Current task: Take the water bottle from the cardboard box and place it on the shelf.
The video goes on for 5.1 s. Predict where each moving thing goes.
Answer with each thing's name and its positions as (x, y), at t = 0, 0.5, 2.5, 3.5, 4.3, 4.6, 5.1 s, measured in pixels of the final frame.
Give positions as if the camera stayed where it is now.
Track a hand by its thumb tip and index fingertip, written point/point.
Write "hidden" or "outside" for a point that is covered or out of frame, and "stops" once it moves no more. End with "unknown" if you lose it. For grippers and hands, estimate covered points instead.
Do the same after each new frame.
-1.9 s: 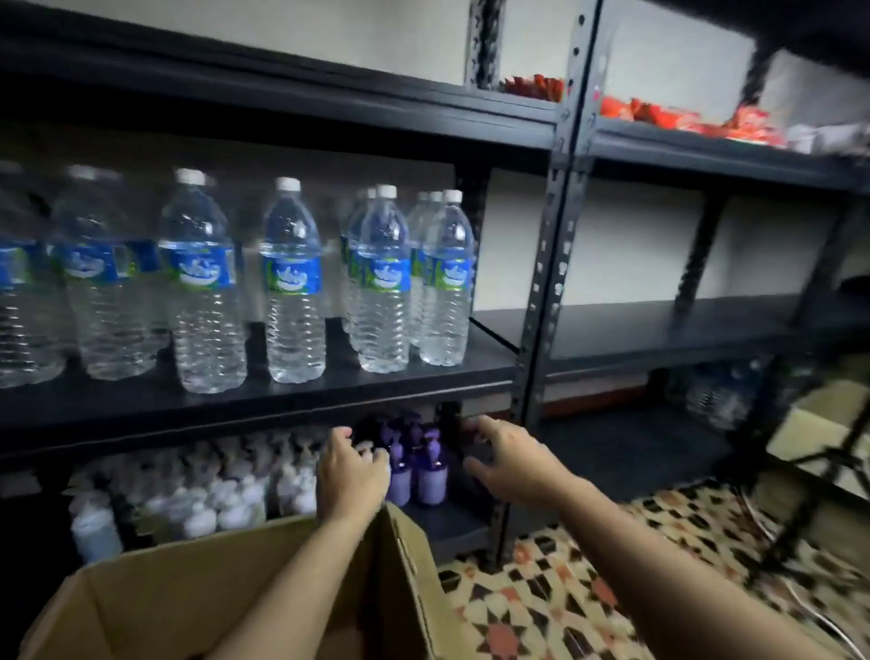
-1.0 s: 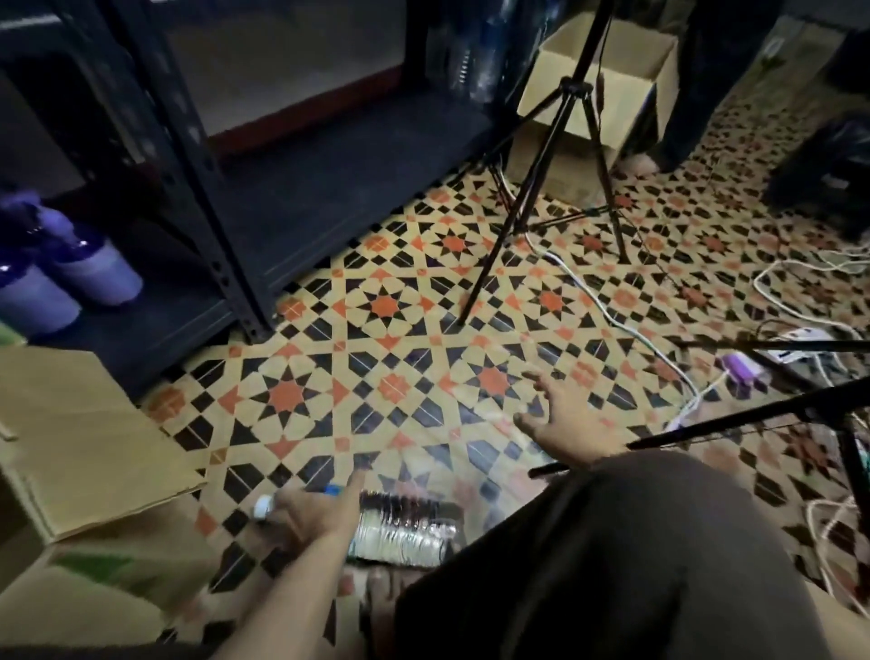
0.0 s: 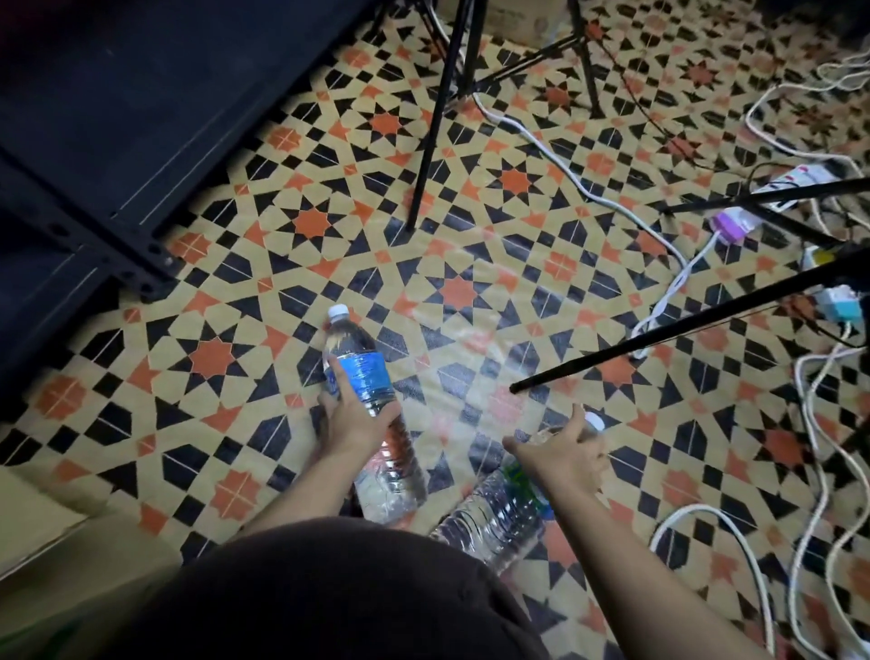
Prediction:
clear water bottle with blue label: (370, 415) (391, 410) (262, 378) hidden hidden hidden hidden
clear water bottle with blue label: (511, 501) (524, 481) (509, 508) hidden hidden hidden hidden
left hand: (397, 402)/(326, 353) (423, 412)/(358, 361) (310, 406)/(231, 382) unknown
right hand: (506, 438)/(582, 406) (494, 464)/(568, 469) (431, 439)/(487, 431) unknown

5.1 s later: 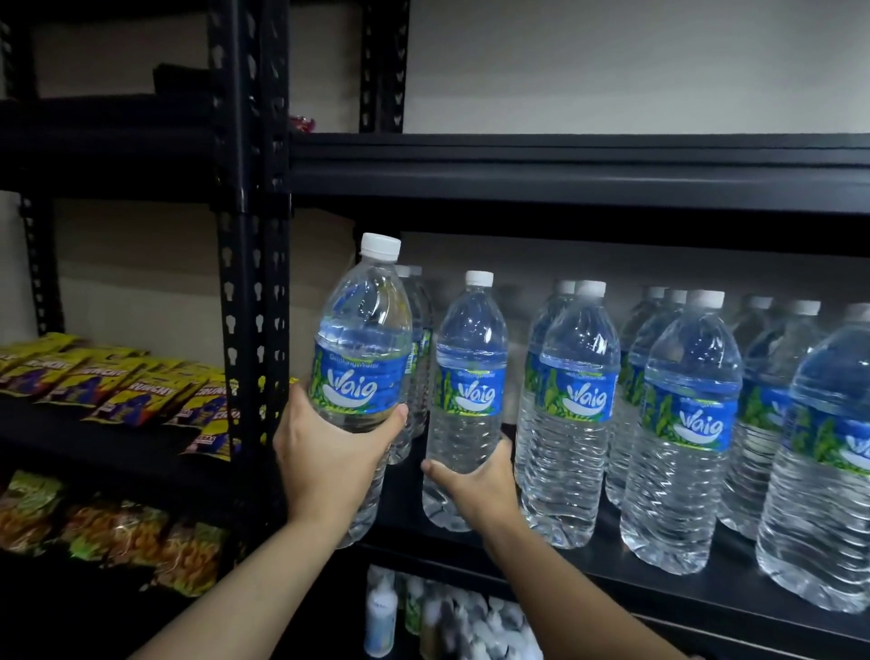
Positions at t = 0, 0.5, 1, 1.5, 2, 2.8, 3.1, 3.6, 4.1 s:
clear water bottle with blue label: (357, 395) (348, 399) (358, 405) (363, 390) (367, 385) (377, 383) stops
left hand: (407, 404)/(331, 384) (397, 407)/(322, 387) (404, 413)/(336, 396) (407, 396)/(343, 387) (407, 390)/(345, 380) (395, 488)/(358, 444) (394, 489)/(363, 444) stops
right hand: (417, 462)/(480, 429) (404, 452)/(478, 423) (402, 452)/(482, 420) (420, 514)/(466, 484) (420, 509)/(464, 487) (419, 506)/(462, 478) stops

